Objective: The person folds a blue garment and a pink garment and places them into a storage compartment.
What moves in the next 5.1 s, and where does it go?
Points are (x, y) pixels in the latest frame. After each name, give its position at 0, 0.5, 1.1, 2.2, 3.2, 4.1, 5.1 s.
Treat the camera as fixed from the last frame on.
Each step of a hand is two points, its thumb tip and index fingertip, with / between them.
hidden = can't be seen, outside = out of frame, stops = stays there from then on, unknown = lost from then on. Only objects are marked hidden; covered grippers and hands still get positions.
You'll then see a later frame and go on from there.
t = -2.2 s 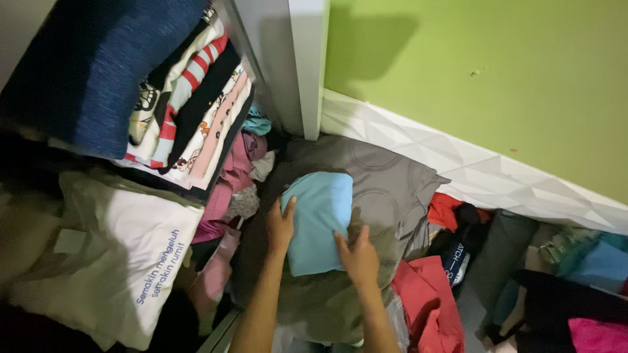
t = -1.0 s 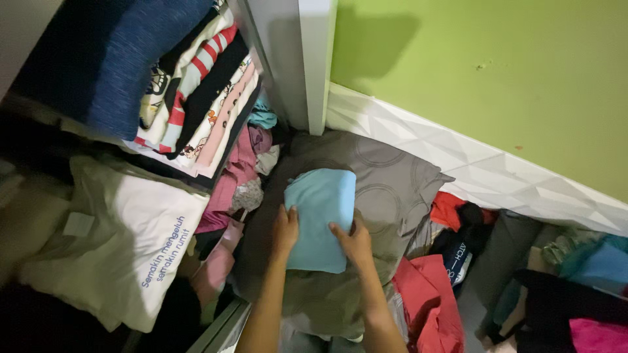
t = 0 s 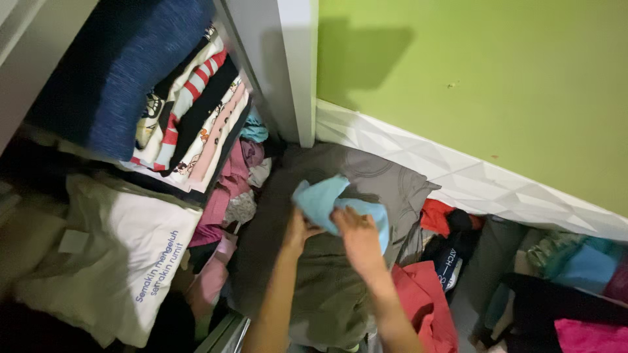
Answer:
light blue garment: (339, 209) (338, 228) (341, 233) (188, 260) (161, 267) (134, 270) (98, 293)
left hand: (301, 199)/(309, 198) (317, 228)/(294, 206) (316, 221)/(307, 215) (141, 289)/(159, 278) (116, 301)/(119, 299) (94, 276)/(110, 257) (146, 281)/(113, 258)
right hand: (345, 228)/(336, 214) (330, 274)/(321, 246) (366, 235)/(369, 235) (226, 220)/(224, 205) (156, 208)/(157, 200) (124, 259)/(126, 231) (140, 288)/(131, 249)

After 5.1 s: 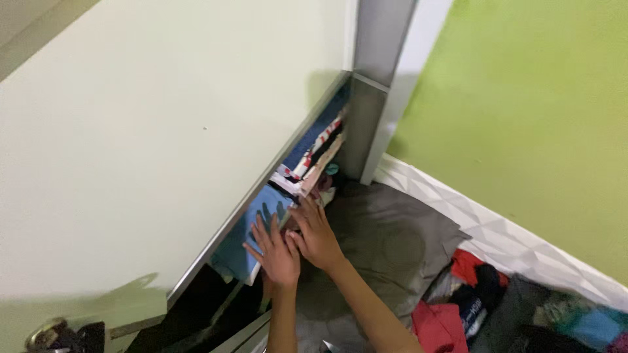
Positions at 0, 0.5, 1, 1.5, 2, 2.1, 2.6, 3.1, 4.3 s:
left hand: (287, 232)/(273, 214) (347, 260)/(333, 237) (419, 314)/(415, 287) outside outside/(536, 350) outside/(544, 340) (545, 327)/(555, 303) (558, 332)/(567, 308) outside
right hand: (291, 232)/(292, 209) (359, 260)/(371, 235) (451, 323)/(484, 307) outside outside outside outside outside outside

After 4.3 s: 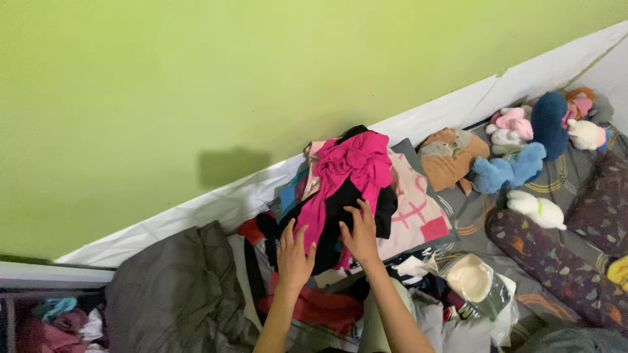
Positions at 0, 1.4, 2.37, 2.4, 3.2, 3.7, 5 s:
magenta and black clothes bundle: (343, 194) (353, 194) (315, 214) (311, 215) (251, 251) (251, 262) (263, 267)
left hand: (312, 245)/(304, 225) (347, 220)/(333, 197) (313, 238)/(295, 214) (309, 239)/(292, 217) (245, 279)/(227, 261) (233, 282)/(216, 268) (304, 235)/(298, 222)
right hand: (342, 224)/(347, 208) (377, 196)/(387, 183) (314, 233)/(315, 215) (311, 234)/(311, 217) (255, 273)/(244, 251) (240, 286)/(236, 258) (319, 232)/(313, 210)

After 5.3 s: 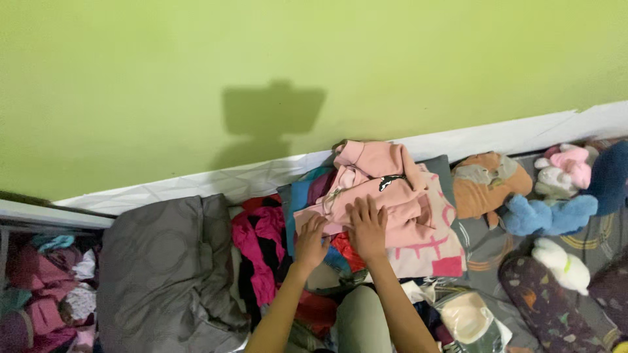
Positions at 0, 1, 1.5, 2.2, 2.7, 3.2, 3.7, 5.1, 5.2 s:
dusty pink sweatshirt: (383, 194) (417, 176) (419, 169) (416, 174) (415, 181) (417, 202) stops
light pink buttoned garment: (311, 218) (334, 223) (378, 214) (399, 214) (392, 215) (374, 219) (380, 208) (367, 217) (353, 216)
left hand: (329, 238)/(326, 219) (357, 218)/(354, 217) (357, 210)/(357, 209) (383, 193)/(381, 191) (379, 195)/(377, 189) (333, 214)/(332, 211) (399, 237)/(379, 218) (344, 204)/(352, 188) (316, 203)/(323, 191)
right hand: (347, 227)/(351, 204) (383, 215)/(396, 186) (416, 200)/(430, 173) (401, 218)/(414, 188) (400, 221)/(406, 188) (420, 199)/(413, 191) (440, 187)/(430, 183) (393, 223)/(394, 195) (379, 217)/(381, 197)

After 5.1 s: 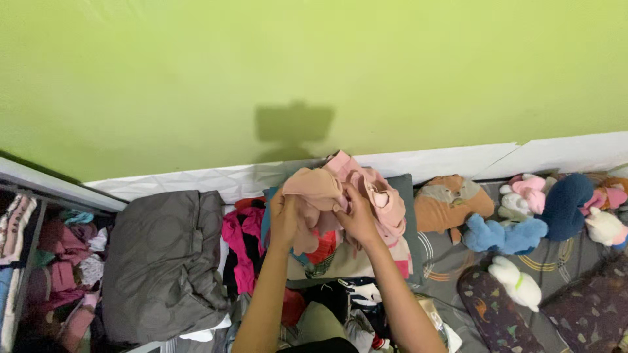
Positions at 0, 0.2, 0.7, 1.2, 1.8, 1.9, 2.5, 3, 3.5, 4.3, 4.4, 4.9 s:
light pink buttoned garment: (314, 201) (305, 201) (255, 212) (196, 231) (150, 261) (146, 260) (132, 271) (123, 297) (124, 331) (136, 297) (135, 290) (119, 264)
left hand: (293, 187)/(303, 177) (275, 187)/(284, 179) (223, 196)/(237, 191) (162, 222)/(178, 218) (128, 266)/(128, 250) (122, 268)/(123, 255) (85, 276)/(93, 272) (59, 292)/(70, 293) (67, 324)/(80, 309) (111, 298)/(97, 248) (111, 290)/(96, 241) (100, 257)/(83, 212)
right hand: (333, 208)/(336, 186) (324, 203)/(327, 187) (278, 203)/(277, 186) (224, 219)/(222, 202) (181, 243)/(173, 225) (176, 246)/(168, 228) (169, 257)/(162, 240) (177, 273)/(178, 263) (198, 303)/(191, 292) (200, 298)/(188, 284) (190, 295)/(186, 285) (161, 273)/(162, 264)

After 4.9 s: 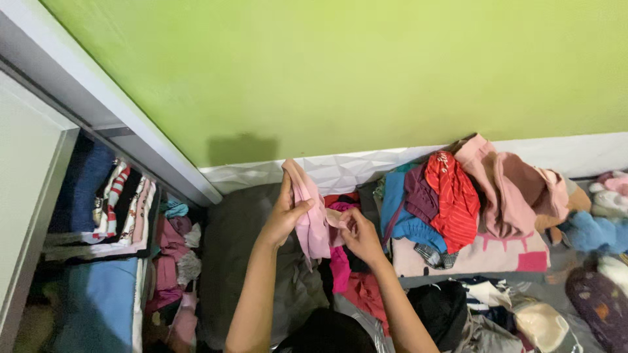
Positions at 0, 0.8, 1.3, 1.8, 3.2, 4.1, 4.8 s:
light pink buttoned garment: (314, 216) (316, 215) (329, 232) (309, 225) (310, 207) (340, 203) (339, 200)
left hand: (313, 202)/(289, 165) (296, 179)/(275, 158) (324, 201)/(323, 206) (307, 196)/(310, 195) (297, 179)/(301, 175) (330, 175)/(329, 168) (329, 166)/(332, 159)
right hand: (342, 228)/(342, 220) (333, 207)/(333, 204) (325, 203)/(328, 200) (315, 205)/(314, 199) (314, 176)/(312, 173) (335, 170)/(341, 169) (337, 174)/(332, 163)

